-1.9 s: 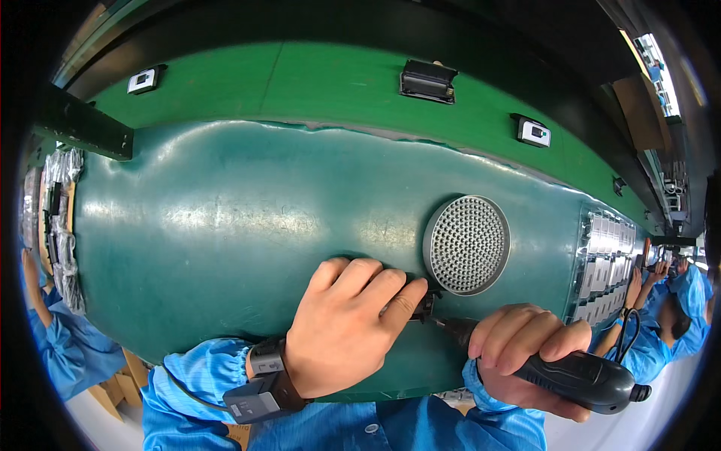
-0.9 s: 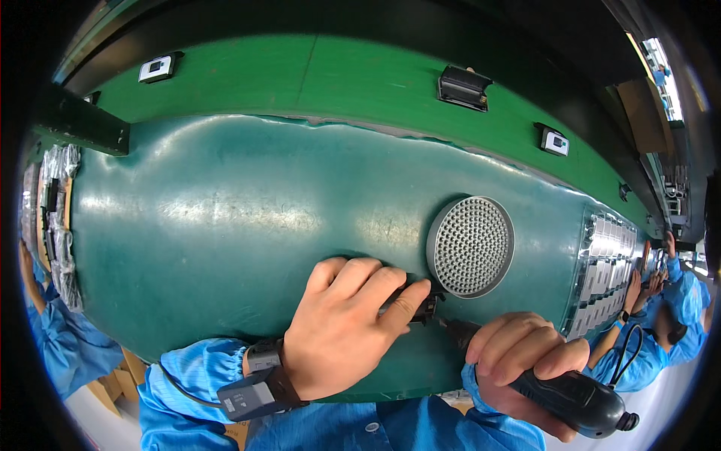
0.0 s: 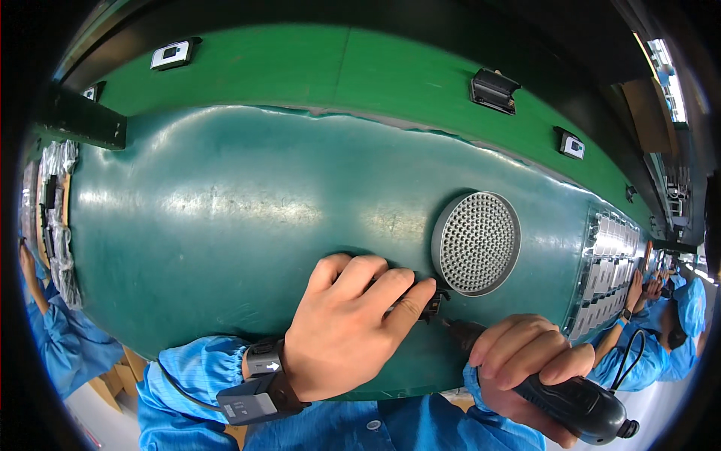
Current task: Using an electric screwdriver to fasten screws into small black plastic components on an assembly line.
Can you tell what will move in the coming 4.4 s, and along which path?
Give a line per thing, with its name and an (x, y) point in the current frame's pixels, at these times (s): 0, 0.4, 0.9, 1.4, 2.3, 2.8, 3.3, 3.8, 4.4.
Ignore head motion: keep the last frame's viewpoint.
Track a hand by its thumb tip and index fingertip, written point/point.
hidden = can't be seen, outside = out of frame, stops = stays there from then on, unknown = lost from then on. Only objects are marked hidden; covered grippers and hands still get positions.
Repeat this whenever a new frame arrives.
black electric screwdriver: (546, 383) (533, 402) (597, 339) (592, 319) (541, 376) (527, 400) (595, 350) (589, 316) (597, 316)
black and silver plastic component: (412, 300) (416, 301) (409, 302) (408, 306) (401, 304) (406, 304) (401, 306) (397, 305) (422, 316)
left hand: (400, 328)/(424, 288) (405, 319)/(426, 288) (394, 322)/(423, 285) (377, 335)/(407, 294) (378, 329)/(406, 292) (380, 329)/(407, 289) (376, 329)/(404, 292) (374, 331)/(402, 290) (402, 339)/(431, 305)
right hand: outside/(559, 378) (483, 414)/(517, 386) (612, 410)/(628, 311) (610, 394)/(612, 290) outside/(556, 370) outside/(523, 386) (609, 422)/(628, 331) (607, 388)/(610, 287) (622, 383)/(625, 287)

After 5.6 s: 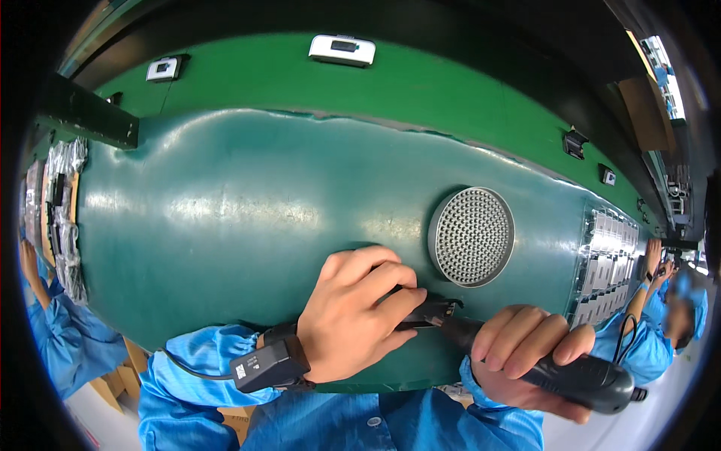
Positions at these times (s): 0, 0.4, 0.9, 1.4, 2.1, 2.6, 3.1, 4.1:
black electric screwdriver: (546, 363) (506, 378) (501, 398) (594, 314) (588, 298) (530, 381) (527, 379) (602, 295)
black and silver plastic component: (421, 312) (425, 311) (425, 310) (422, 308) (429, 302) (429, 304) (435, 304) (436, 306)
left hand: (399, 337)/(418, 297) (395, 337)/(421, 298) (403, 326)/(425, 293) (395, 330)/(424, 291) (401, 329)/(419, 289) (401, 329)/(427, 291) (408, 327)/(437, 291) (410, 320)/(432, 289)
right hand: (580, 422)/(563, 352) outside/(517, 380) (455, 405)/(471, 378) (617, 375)/(619, 290) (608, 371)/(602, 269) outside/(544, 382) outside/(536, 373) (632, 343)/(628, 276)

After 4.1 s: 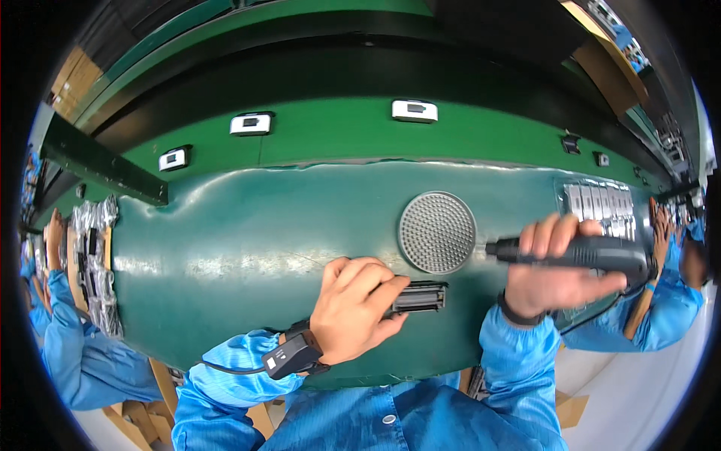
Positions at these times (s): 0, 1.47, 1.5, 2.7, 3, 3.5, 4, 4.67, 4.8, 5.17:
black electric screwdriver: (569, 253) (563, 248) (563, 251) (550, 293) (514, 318) (507, 319) (502, 317) (491, 342) (491, 354) (477, 366)
black and silver plastic component: (411, 298) (421, 112) stops
black and silver plastic component: (251, 124) (323, 153) (341, 182) (393, 296) (395, 297) (395, 300) (396, 300) (394, 296) (393, 295) (389, 293)
left hand: (398, 317)/(407, 285) (322, 169)/(314, 164) (345, 202)/(341, 194) (386, 324)/(405, 302) (392, 315)/(398, 302) (387, 327)/(387, 302) (388, 324)/(387, 302) (395, 314)/(390, 297) stops
right hand: (624, 290)/(587, 225) (608, 276)/(570, 219) (607, 284)/(570, 223) (610, 338)/(581, 269) (558, 385)/(531, 308) (537, 386)/(513, 309) (546, 390)/(508, 303) (496, 414)/(477, 325) (488, 417)/(473, 332) (454, 419)/(442, 328)

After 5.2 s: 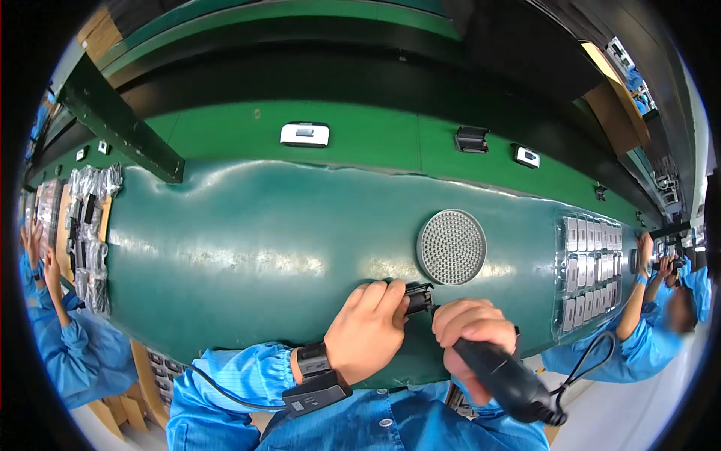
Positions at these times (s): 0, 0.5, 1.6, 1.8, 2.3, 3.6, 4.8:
black electric screwdriver: (493, 366) (512, 325) (514, 320) (509, 314) (562, 276) (545, 260) (486, 341)
black and silver plastic component: (406, 299) (408, 300) (411, 300) (412, 300) (408, 305) (417, 319) (419, 317)
left hand: (403, 320)/(402, 301) (405, 317)/(401, 304) (403, 319)/(399, 307) (405, 319)/(399, 308) (400, 325)/(405, 304) (401, 339)/(413, 304) (399, 337)/(413, 304)
right hand: (467, 416)/(467, 332) (536, 378)/(521, 282) (584, 354)/(497, 305) (570, 337)/(496, 313) (620, 298)/(563, 247) (586, 310)/(545, 232) (522, 411)/(496, 331)

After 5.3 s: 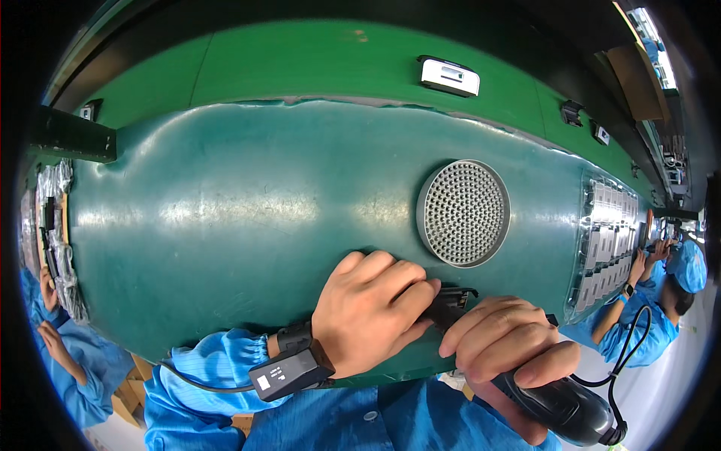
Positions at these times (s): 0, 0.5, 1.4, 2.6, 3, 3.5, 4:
black electric screwdriver: (530, 381) (524, 375) (595, 308) (596, 323) (533, 382) (525, 391) (577, 334)
right hand: (481, 401)/(522, 370) (515, 447)/(526, 370) (617, 369)/(624, 283) (630, 385)/(641, 302) outside/(548, 383) outside/(514, 379) (611, 386)/(607, 317)

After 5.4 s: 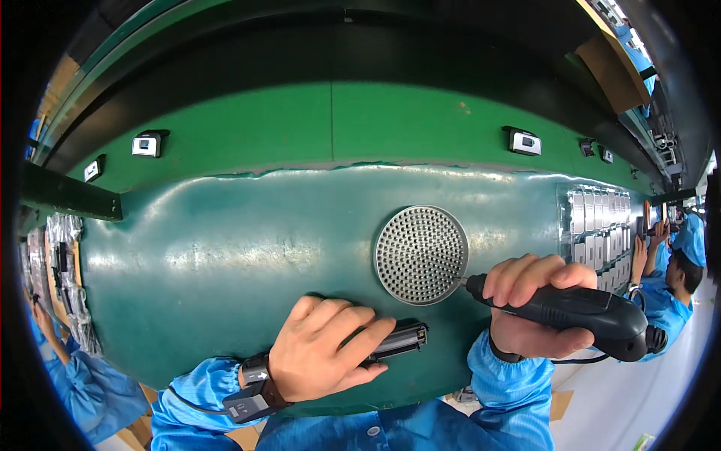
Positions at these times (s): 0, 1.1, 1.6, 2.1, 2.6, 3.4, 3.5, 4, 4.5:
black electric screwdriver: (563, 309) (489, 399) (490, 404) (570, 232) (533, 201) (533, 204) (548, 212) (567, 323) (556, 321)
black and silver plastic component: (390, 341) (383, 336) (385, 339) (381, 365) (398, 379) (309, 112) stops
black and silver plastic component: (148, 144) (148, 144) (148, 144) (148, 144) (148, 144) (210, 129) (211, 125) (342, 324) (344, 326)
left hand: (372, 366)/(386, 326) (381, 364)/(399, 328) (380, 364)/(398, 326) (381, 364)/(390, 307) (370, 346)/(380, 321) (220, 119)/(191, 115) (221, 116)/(200, 116) (354, 348)/(361, 326) (348, 356)/(364, 338)
right hand: (587, 366)/(562, 273) outside/(498, 410) outside/(480, 393) (618, 250)/(589, 210) (563, 185)/(544, 179) (564, 187)/(545, 177) (586, 200)/(564, 181) (580, 337)/(568, 290) (580, 400)/(590, 302)

